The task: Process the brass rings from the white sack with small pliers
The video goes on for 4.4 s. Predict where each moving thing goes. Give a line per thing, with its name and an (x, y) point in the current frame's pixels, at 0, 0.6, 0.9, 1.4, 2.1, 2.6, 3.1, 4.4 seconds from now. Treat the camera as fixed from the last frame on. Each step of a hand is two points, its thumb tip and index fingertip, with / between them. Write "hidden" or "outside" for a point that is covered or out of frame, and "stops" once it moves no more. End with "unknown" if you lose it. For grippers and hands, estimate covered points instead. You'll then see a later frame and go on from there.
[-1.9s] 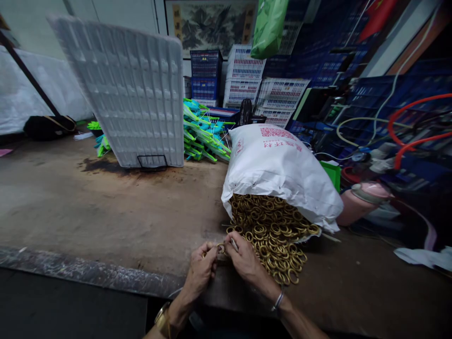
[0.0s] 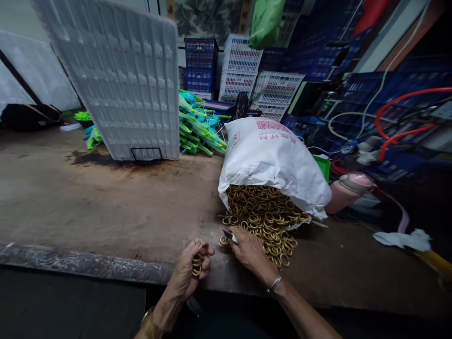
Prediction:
small white-handled cutter: (232, 236) (228, 236) (240, 234) (240, 240) (233, 253) (230, 252) (224, 236) (232, 242)
handful of brass rings: (197, 266) (203, 265) (215, 256) (217, 262) (221, 273) (213, 273) (204, 274) (207, 257)
brass ring: hidden hidden (225, 242) (225, 245) (228, 250) (224, 251) hidden hidden
left hand: (202, 241)/(205, 246) (210, 243)/(210, 250) (226, 252)/(229, 242) (227, 246)/(227, 255) (227, 245)/(225, 252) (227, 254)/(222, 264) (211, 248)/(213, 254) (217, 247)/(216, 253)
right hand: (234, 240)/(228, 234) (237, 241)/(231, 236) (231, 237)/(229, 238) (228, 239)/(230, 247) (241, 261)/(229, 253) (241, 253)/(231, 249) (228, 239)/(225, 235) (216, 244)/(219, 248)

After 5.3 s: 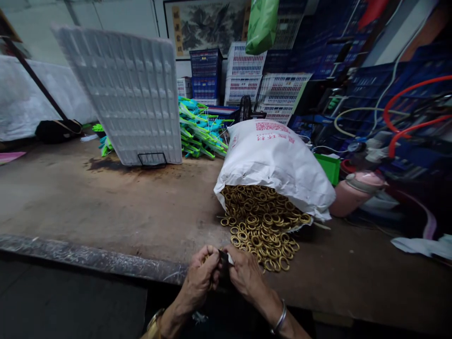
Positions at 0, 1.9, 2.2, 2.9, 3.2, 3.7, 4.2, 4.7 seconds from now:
small white-handled cutter: (227, 258) (228, 253) (228, 251) (236, 254) (234, 252) (236, 253) (231, 255) (234, 239)
right hand: (235, 263)/(224, 260) (242, 256)/(232, 250) (242, 258)/(232, 247) (224, 254)/(229, 261) (223, 252)/(228, 260) (231, 252)/(227, 257) (243, 266)/(231, 256) (242, 246)/(235, 233)

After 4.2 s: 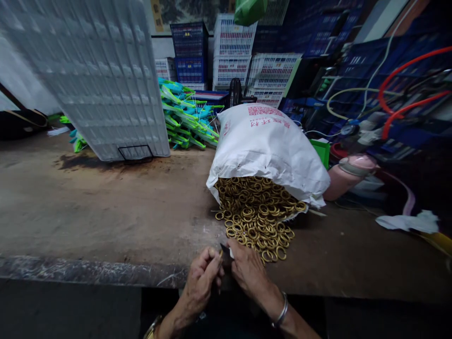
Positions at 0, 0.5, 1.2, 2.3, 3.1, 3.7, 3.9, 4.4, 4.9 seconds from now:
small white-handled cutter: (228, 251) (230, 234) (229, 240) (234, 240) (228, 244) (231, 229) (232, 234) (230, 240) (222, 247)
brass ring: hidden hidden (220, 239) (219, 246) (220, 257) hidden hidden hidden hidden
brass ring: hidden hidden hidden hidden hidden hidden (227, 235) (219, 243) (214, 246)
left hand: (222, 258)/(219, 268) (213, 255)/(216, 251) (222, 240)/(219, 247) (216, 245)/(217, 256) (220, 260)/(218, 272) (207, 244)/(211, 249) (211, 240)/(212, 245) (218, 243)/(216, 255) (216, 242)/(215, 251)
right hand: (240, 261)/(227, 252) (238, 240)/(230, 228) (227, 241)/(223, 243) (224, 237)/(222, 246) (236, 252)/(227, 248) (237, 232)/(231, 230) (234, 235)/(227, 231) (220, 237)/(223, 245) (230, 253)/(220, 250)

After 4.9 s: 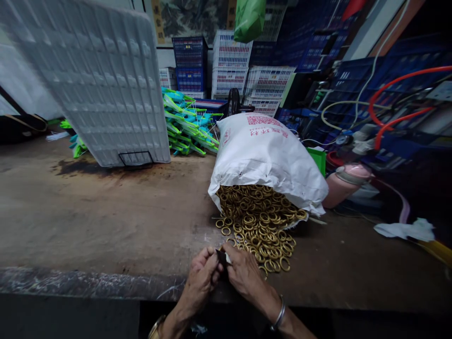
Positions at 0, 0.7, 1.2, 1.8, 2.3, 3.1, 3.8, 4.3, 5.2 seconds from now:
small white-handled cutter: (225, 257) (233, 247) (222, 231) (225, 245) (230, 246) (223, 262) (223, 234) (216, 225) (233, 257)
brass ring: hidden hidden hidden (218, 248) (217, 252) (215, 259) (210, 259) hidden hidden
left hand: (218, 251)/(218, 261) (220, 258)/(220, 269) (208, 250)/(211, 254) (216, 244)/(218, 249) (217, 251)/(217, 265) (214, 254)/(213, 263) (207, 255)/(210, 268) (201, 253)/(205, 260) (216, 256)/(214, 264)
right hand: (233, 263)/(222, 259) (242, 254)/(233, 249) (231, 235)/(226, 229) (227, 248)/(221, 245) (219, 247)/(221, 254) (229, 270)/(220, 268) (231, 239)/(224, 234) (220, 227)/(220, 217) (221, 253)/(223, 260)

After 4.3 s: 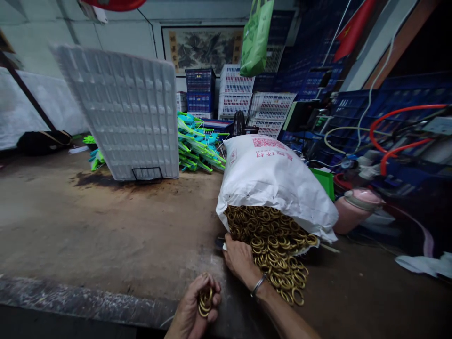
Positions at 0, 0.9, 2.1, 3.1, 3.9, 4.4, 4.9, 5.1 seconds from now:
small white-handled cutter: (222, 245) (241, 282) (232, 288) (242, 257) (235, 275) (242, 272) (243, 276) (243, 284)
handful of brass rings: (205, 301) hidden hidden (213, 307) hidden hidden hidden hidden
left hand: (208, 275)/(212, 283) (224, 280)/(221, 289) (224, 280)/(222, 293) (219, 284)/(223, 282) (227, 276)/(226, 285) (231, 283)/(232, 293) (227, 282)/(226, 292) (225, 278)/(223, 289)
right hand: (227, 248)/(227, 237) (229, 277)/(231, 285) (241, 299)/(227, 292) (249, 263)/(246, 257) (232, 278)/(229, 277) (230, 271)/(232, 282) (232, 271)/(233, 283) (234, 278)/(231, 287)

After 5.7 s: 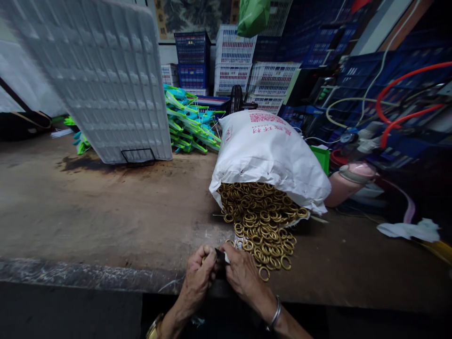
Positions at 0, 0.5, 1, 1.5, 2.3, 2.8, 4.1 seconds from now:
small white-handled cutter: (224, 256) (234, 244) (230, 242) (235, 244) (233, 247) (225, 258) (233, 233)
left hand: (217, 249)/(214, 261) (210, 252)/(211, 263) (201, 248)/(202, 258) (221, 259)/(225, 259) (218, 256)/(220, 265) (216, 250)/(215, 262) (206, 253)/(210, 257)
right hand: (234, 266)/(221, 258) (241, 250)/(233, 244) (234, 247)/(230, 242) (223, 251)/(224, 255) (221, 249)/(223, 259) (232, 268)/(221, 263) (243, 236)/(237, 234)

